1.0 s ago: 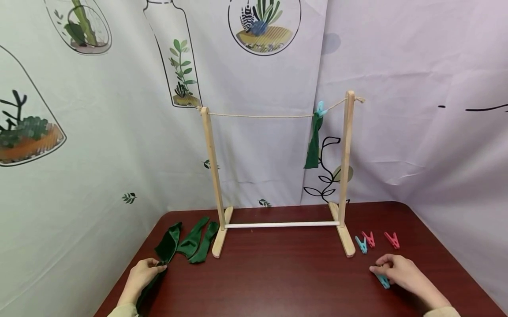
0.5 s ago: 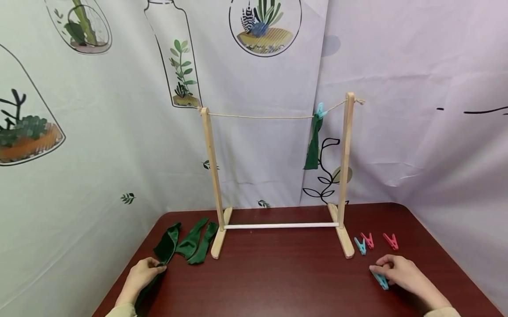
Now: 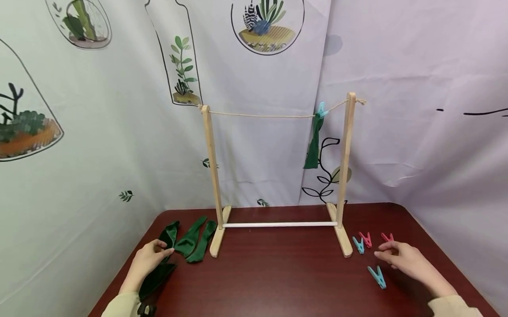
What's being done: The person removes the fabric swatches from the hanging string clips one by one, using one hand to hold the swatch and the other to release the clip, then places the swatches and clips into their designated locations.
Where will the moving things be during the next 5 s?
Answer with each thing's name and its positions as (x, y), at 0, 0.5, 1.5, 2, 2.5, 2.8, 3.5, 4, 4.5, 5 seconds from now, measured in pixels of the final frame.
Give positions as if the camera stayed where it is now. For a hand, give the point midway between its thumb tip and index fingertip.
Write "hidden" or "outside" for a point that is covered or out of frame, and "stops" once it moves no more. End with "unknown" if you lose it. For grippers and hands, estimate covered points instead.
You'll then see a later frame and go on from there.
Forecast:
left hand: (163, 251) (187, 223) (229, 152) (251, 132) (288, 123) (305, 119) (316, 117) (314, 115) stops
right hand: (378, 254) (373, 227) (354, 143) (344, 118) (334, 106) (327, 104) (319, 104) stops

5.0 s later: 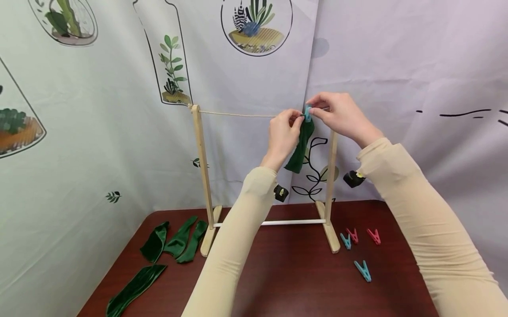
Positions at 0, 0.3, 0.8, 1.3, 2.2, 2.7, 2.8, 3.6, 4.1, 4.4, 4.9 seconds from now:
green fabric swatch: (300, 145) (299, 146) (299, 149) (298, 151) (272, 148) (241, 145) (233, 145) (192, 175) (182, 199) (177, 215) (173, 235)
light blue clothespin: (308, 114) (307, 113) (308, 103) (308, 101) (333, 99) (363, 96) (368, 96) (385, 122) (387, 148) (387, 162) (389, 183)
left hand: (301, 114) (301, 114) (301, 117) (300, 120) (271, 117) (233, 110) (225, 109) (179, 140) (169, 173) (165, 191) (161, 216)
right hand: (307, 106) (308, 105) (307, 96) (308, 93) (333, 87) (366, 84) (372, 84) (391, 114) (393, 143) (393, 157) (394, 181)

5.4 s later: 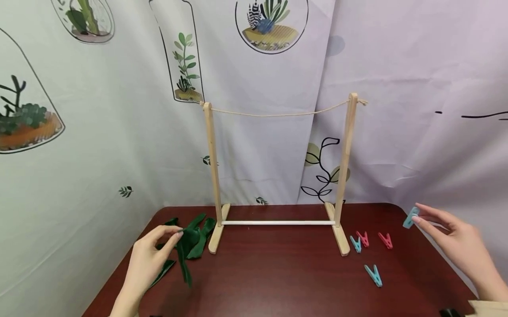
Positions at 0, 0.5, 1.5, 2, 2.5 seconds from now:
green fabric swatch: (184, 251) (185, 269) (194, 276) stops
light blue clothespin: (411, 217) (404, 239) (399, 251) (402, 263) (403, 272)
left hand: (176, 234) (174, 254) (191, 249) (196, 253) (201, 259)
right hand: (417, 214) (409, 237) (403, 246) (400, 254) (395, 263)

